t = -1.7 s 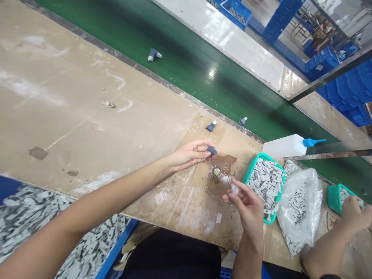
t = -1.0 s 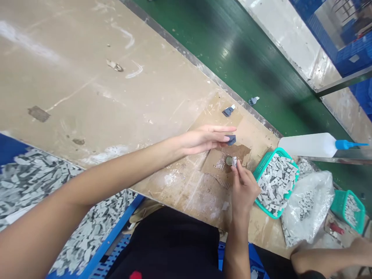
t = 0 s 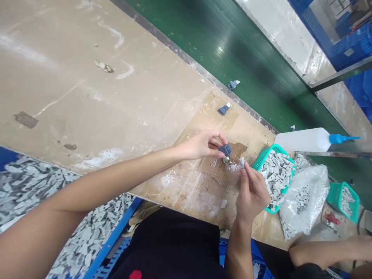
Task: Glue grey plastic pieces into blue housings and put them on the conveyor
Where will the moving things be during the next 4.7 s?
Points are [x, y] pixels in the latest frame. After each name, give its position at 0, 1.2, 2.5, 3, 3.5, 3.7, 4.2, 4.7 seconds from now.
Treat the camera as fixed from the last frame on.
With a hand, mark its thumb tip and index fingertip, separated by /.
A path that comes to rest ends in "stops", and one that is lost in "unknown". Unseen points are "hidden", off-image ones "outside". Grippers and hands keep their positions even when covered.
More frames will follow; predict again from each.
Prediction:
blue plastic housing: [225, 150] [226, 160] outside outside stops
blue plastic housing: [233, 84] [233, 84] [233, 84] hidden hidden hidden [248, 122] [222, 126]
blue plastic housing: hidden [293, 108] [293, 108] [293, 108] [293, 108] [269, 88] [248, 126] [248, 126]
small grey plastic piece: [241, 162] [229, 161] outside outside stops
small grey plastic piece: hidden hidden hidden hidden hidden hidden [267, 181] [234, 158]
left hand: [226, 159]/[224, 147] [228, 169]/[232, 159] outside unknown
right hand: [243, 171]/[244, 162] [239, 172]/[235, 161] unknown

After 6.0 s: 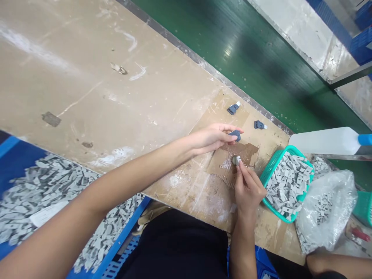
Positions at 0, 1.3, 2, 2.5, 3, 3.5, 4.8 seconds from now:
blue plastic housing: [235, 136] [242, 166] [232, 154] [241, 65] outside stops
blue plastic housing: hidden [315, 112] [315, 112] [315, 112] [315, 112] [307, 93] [223, 137]
small grey plastic piece: [238, 160] [250, 167] [237, 157] [246, 69] outside stops
small grey plastic piece: hidden hidden hidden hidden outside outside [231, 161]
left hand: [238, 140]/[244, 133] [235, 169]/[244, 167] [248, 162]/[250, 158] [251, 70]/[250, 63] [269, 88]/[270, 79] [274, 102]/[277, 96] [235, 139]/[238, 131]
right hand: [239, 168]/[238, 161] [250, 178]/[253, 170] [265, 176]/[262, 162] [274, 174]/[274, 176] [313, 181]/[299, 170] [300, 213]/[292, 198] [238, 167]/[238, 162]

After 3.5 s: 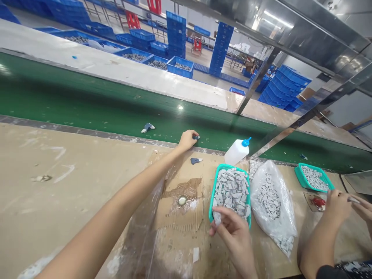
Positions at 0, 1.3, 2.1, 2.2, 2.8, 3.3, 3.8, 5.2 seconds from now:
blue plastic housing: [167, 160] [167, 160] [167, 160] [167, 160] [167, 160] [167, 160] [167, 160] [164, 181]
blue plastic housing: [195, 136] [104, 205] [143, 214] [140, 216] [132, 208] [159, 160] hidden [120, 128]
small grey plastic piece: [217, 218] [143, 212] [129, 217] [125, 218] [131, 206] [165, 157] hidden [125, 127]
left hand: [198, 142]/[199, 137] [154, 190]/[161, 181] [170, 213]/[173, 205] [168, 213]/[172, 206] [168, 204]/[172, 193] [165, 158]/[164, 152] unknown
right hand: [213, 222]/[211, 211] [181, 208]/[182, 203] [181, 213]/[177, 207] [179, 214]/[173, 207] [183, 205]/[181, 192] [236, 201]/[236, 195] [220, 204]/[216, 196] [188, 212]/[184, 205]

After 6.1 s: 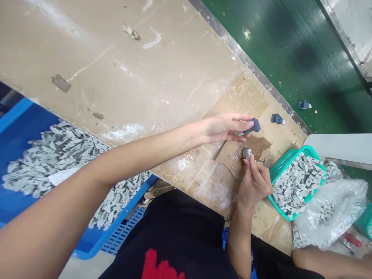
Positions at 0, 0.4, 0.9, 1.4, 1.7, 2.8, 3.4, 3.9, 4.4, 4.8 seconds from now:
blue plastic housing: [252, 126] [250, 132] [248, 157] [246, 160] [242, 158] [223, 135] [217, 21] outside stops
blue plastic housing: [304, 105] [304, 105] [304, 105] [304, 105] [304, 105] [304, 105] [304, 105] [271, 25] [259, 102] [242, 120]
small grey plastic piece: [248, 153] [248, 154] [254, 164] [246, 161] [242, 158] [225, 130] [219, 26] [208, 8] outside outside
left hand: [254, 127]/[258, 123] [254, 138]/[254, 133] [253, 165]/[256, 155] [253, 167]/[256, 162] [253, 170]/[253, 162] [245, 145]/[251, 134] [250, 14]/[246, 4] [265, 35]/[255, 30] [269, 109]/[268, 93] [258, 134]/[255, 118]
right hand: [248, 161]/[252, 154] [250, 162]/[253, 155] [266, 172]/[276, 166] [262, 171]/[265, 163] [264, 173]/[266, 161] [304, 194]/[313, 180] [318, 216]/[318, 204] [315, 212]/[317, 199] [286, 185]/[280, 180] [299, 190]/[293, 184]

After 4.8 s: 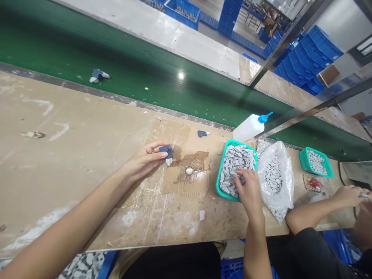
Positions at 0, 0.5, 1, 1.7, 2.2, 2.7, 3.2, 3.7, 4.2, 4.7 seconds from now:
blue plastic housing: [166, 151] [166, 170] [157, 170] [132, 154] [137, 158] [165, 171] [172, 179] [179, 175] [167, 169] [154, 123]
small grey plastic piece: hidden [203, 180] [203, 172] [198, 170] [194, 170] [200, 171] [191, 175] [187, 172] [168, 165] [158, 124]
left hand: [171, 158]/[168, 147] [176, 176]/[179, 165] [172, 174]/[179, 159] [154, 148]/[157, 137] [158, 153]/[163, 150] [176, 177]/[177, 167] [179, 185]/[180, 176] [182, 180]/[182, 172] [179, 172]/[177, 166] unknown
right hand: [237, 175]/[235, 173] [197, 191]/[204, 184] [188, 177]/[196, 171] [189, 178]/[192, 171] [187, 177]/[187, 170] [193, 178]/[192, 169] [189, 185]/[178, 177] [190, 184]/[176, 173] [227, 179]/[219, 163] [231, 156]/[228, 158]

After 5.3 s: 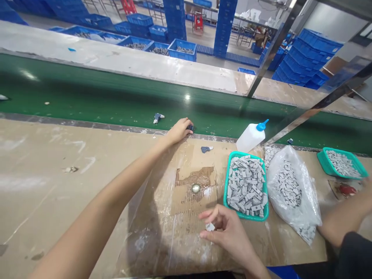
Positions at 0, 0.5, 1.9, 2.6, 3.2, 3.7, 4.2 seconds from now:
blue plastic housing: [190, 127] [155, 174] [169, 180] [186, 198] [170, 190] [168, 177] hidden
small grey plastic piece: [210, 227] [199, 194] [192, 188] [187, 196] [176, 185] [177, 169] hidden
left hand: [192, 131]/[194, 128] [168, 169]/[176, 170] [174, 185]/[177, 178] [185, 204]/[185, 199] [180, 194]/[180, 183] [176, 173]/[177, 165] unknown
right hand: [196, 238]/[205, 227] [200, 199]/[201, 191] [195, 195]/[194, 188] [193, 203]/[187, 195] [186, 195]/[176, 183] [251, 184]/[252, 173] [233, 189]/[230, 185]

